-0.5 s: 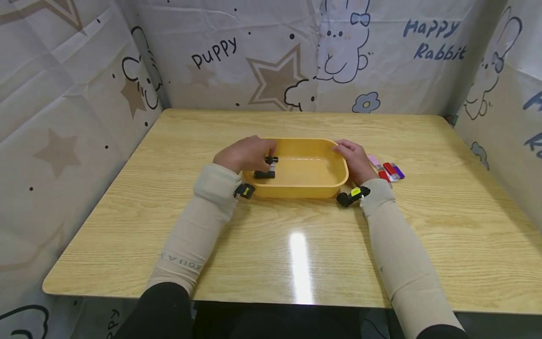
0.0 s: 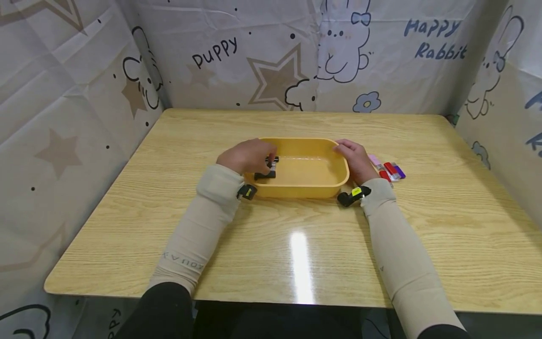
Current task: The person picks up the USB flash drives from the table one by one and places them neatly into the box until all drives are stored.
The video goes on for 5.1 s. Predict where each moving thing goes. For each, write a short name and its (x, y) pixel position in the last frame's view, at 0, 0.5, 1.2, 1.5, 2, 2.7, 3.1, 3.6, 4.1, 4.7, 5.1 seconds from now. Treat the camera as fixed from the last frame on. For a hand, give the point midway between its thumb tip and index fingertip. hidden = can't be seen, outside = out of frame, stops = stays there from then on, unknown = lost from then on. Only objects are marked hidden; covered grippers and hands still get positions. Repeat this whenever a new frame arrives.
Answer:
black USB flash drive: (270, 164) (272, 169) hidden hidden hidden hidden (266, 180) stops
left hand: (264, 168) (263, 172) (270, 178) (269, 179) (270, 180) (269, 178) (277, 171) (276, 140) (261, 129) (246, 132) (251, 138)

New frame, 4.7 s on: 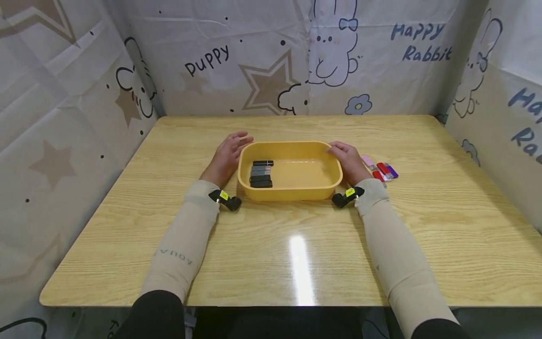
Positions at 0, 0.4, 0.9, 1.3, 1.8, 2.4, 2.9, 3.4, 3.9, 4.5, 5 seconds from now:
pink USB flash drive: (368, 162) (368, 162) (368, 162) (368, 162) (368, 162) (368, 162) hidden hidden hidden (350, 143) (335, 131)
left hand: (240, 137) (245, 142) (250, 149) stops
right hand: (317, 150) (317, 149) (317, 149) (317, 149) (327, 137) (351, 150) (354, 158) (352, 161) (350, 157) (339, 142) (325, 134)

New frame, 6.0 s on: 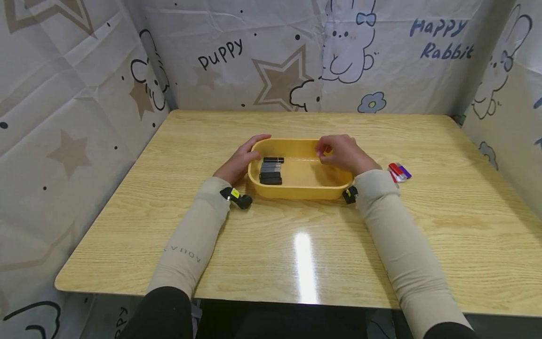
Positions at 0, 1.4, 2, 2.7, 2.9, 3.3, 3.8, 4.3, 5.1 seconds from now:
right hand: (312, 156) (311, 166) (310, 165) (308, 164) (309, 163) (310, 156) (329, 142) (358, 140) (381, 159)

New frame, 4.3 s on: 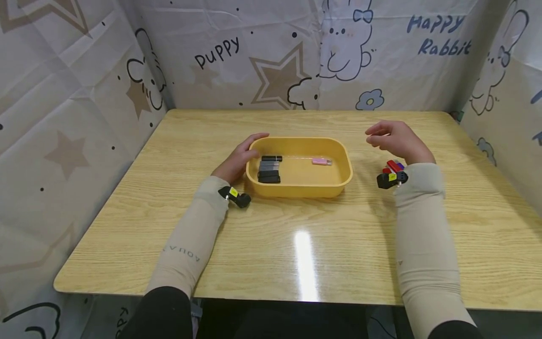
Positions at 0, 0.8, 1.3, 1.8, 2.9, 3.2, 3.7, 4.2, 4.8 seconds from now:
red USB flash drive: (393, 167) (393, 167) (395, 169) (394, 170) (386, 162) (378, 156) (353, 142) (331, 141) (325, 146)
right hand: (356, 137) (379, 156) (382, 166) (382, 168) (369, 159) (361, 152) (344, 145) (324, 147) (316, 152)

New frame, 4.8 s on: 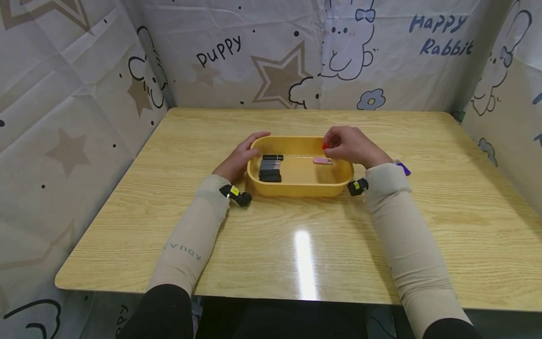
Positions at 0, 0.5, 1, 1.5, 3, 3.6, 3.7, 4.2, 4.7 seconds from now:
red USB flash drive: (326, 146) (322, 152) (318, 160) stops
right hand: (318, 151) (314, 158) (311, 163) (309, 165) (313, 166) (318, 164) stops

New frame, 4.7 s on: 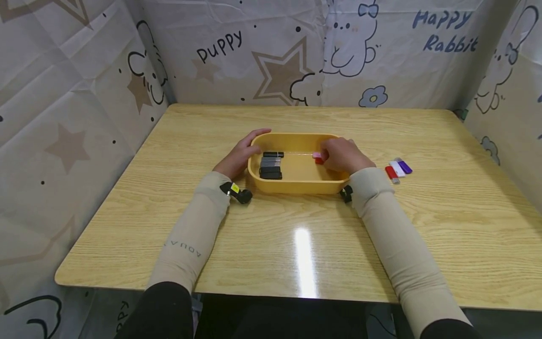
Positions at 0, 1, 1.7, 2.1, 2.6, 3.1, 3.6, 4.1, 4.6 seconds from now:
right hand: (318, 161) (345, 140) (378, 147) (383, 155) (387, 158) stops

